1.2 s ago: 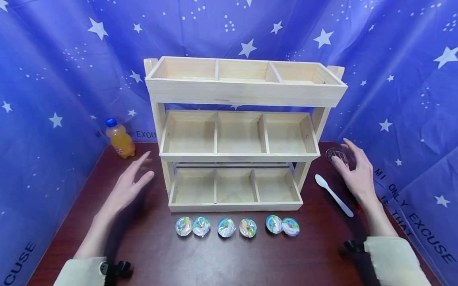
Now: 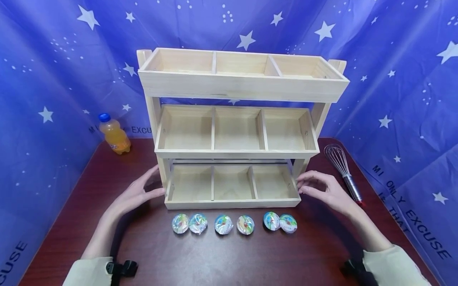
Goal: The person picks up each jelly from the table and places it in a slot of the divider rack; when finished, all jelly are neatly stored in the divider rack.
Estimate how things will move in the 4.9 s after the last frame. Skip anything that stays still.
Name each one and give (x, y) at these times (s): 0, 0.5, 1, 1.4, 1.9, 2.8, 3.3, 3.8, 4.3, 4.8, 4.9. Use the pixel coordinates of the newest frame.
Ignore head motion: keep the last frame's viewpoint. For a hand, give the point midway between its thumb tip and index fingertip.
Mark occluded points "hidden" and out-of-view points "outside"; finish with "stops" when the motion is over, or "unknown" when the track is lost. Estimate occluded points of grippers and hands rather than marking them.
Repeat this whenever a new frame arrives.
small jelly cup with colorful lid: (288, 224) (288, 224) (288, 224) (288, 223) (289, 223) (285, 204) (268, 193) (239, 188) (218, 187) (201, 178) (198, 176)
left hand: (166, 177) (168, 186) stops
right hand: (304, 186) (295, 203) (292, 218) (289, 226) (289, 226) (287, 208) (268, 197) (239, 190) (218, 189) (201, 181) (197, 179)

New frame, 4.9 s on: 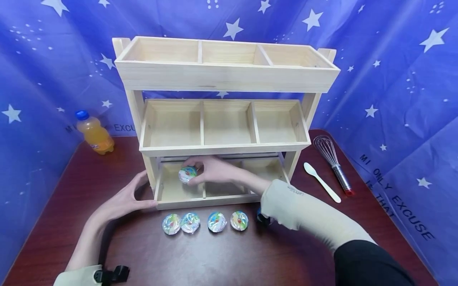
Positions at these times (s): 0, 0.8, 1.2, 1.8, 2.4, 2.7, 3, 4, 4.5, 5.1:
small jelly cup with colorful lid: (188, 174) (172, 176) (170, 180) stops
right hand: (187, 177) (171, 182) (170, 184) (171, 180) (199, 171) (218, 176) (232, 178) (261, 205) (265, 217) (266, 220)

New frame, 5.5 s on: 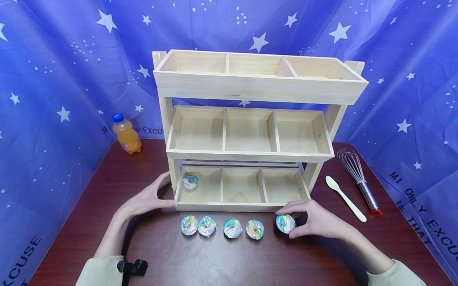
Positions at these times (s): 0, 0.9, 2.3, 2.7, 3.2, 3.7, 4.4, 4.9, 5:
small jelly cup with colorful lid: (286, 223) (260, 197) (211, 178) (210, 178) (209, 180) stops
right hand: (286, 226) (260, 199) (210, 181) (210, 182) (208, 185) (208, 188) (212, 180) (233, 182) (236, 184)

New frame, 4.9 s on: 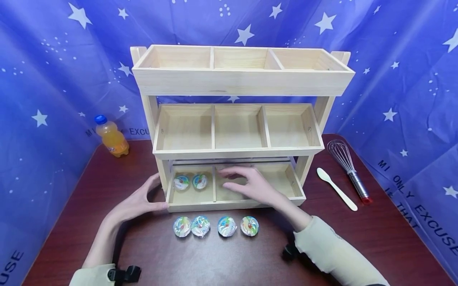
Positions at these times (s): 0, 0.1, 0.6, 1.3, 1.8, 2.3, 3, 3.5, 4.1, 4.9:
small orange jelly cup: (250, 226) (250, 226) (250, 226) (250, 226) (250, 226) (250, 226) (250, 228) (249, 228) (251, 221) (245, 198)
right hand: (224, 180) (227, 182) (239, 197) (247, 226) (251, 233) (250, 234) (251, 235) (250, 234) (251, 228) (244, 203)

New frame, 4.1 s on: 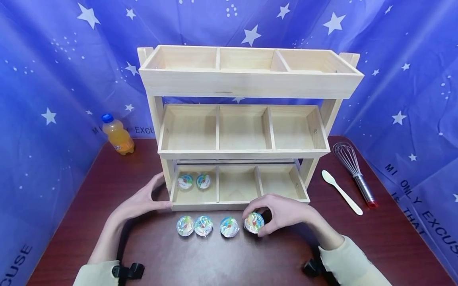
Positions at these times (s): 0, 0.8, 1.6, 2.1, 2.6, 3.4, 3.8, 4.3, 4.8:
small orange jelly cup: (254, 222) (248, 199) (237, 177) (230, 175) (227, 182) stops
right hand: (254, 229) (247, 204) (236, 181) (230, 180) (226, 187) (228, 184) (232, 176) (241, 175) (239, 184)

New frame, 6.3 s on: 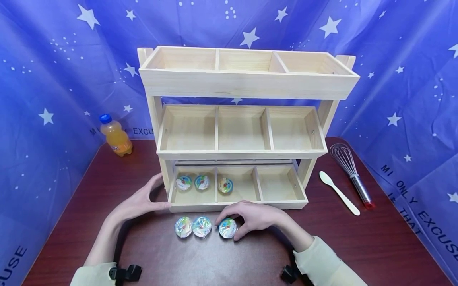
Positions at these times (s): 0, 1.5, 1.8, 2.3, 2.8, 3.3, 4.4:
small jelly cup with colorful lid: (228, 228) (234, 208) (236, 198) (242, 182) (244, 171) (242, 176) (240, 180)
right hand: (228, 235) (233, 212) (236, 202) (242, 186) (244, 174) (242, 178) (241, 183)

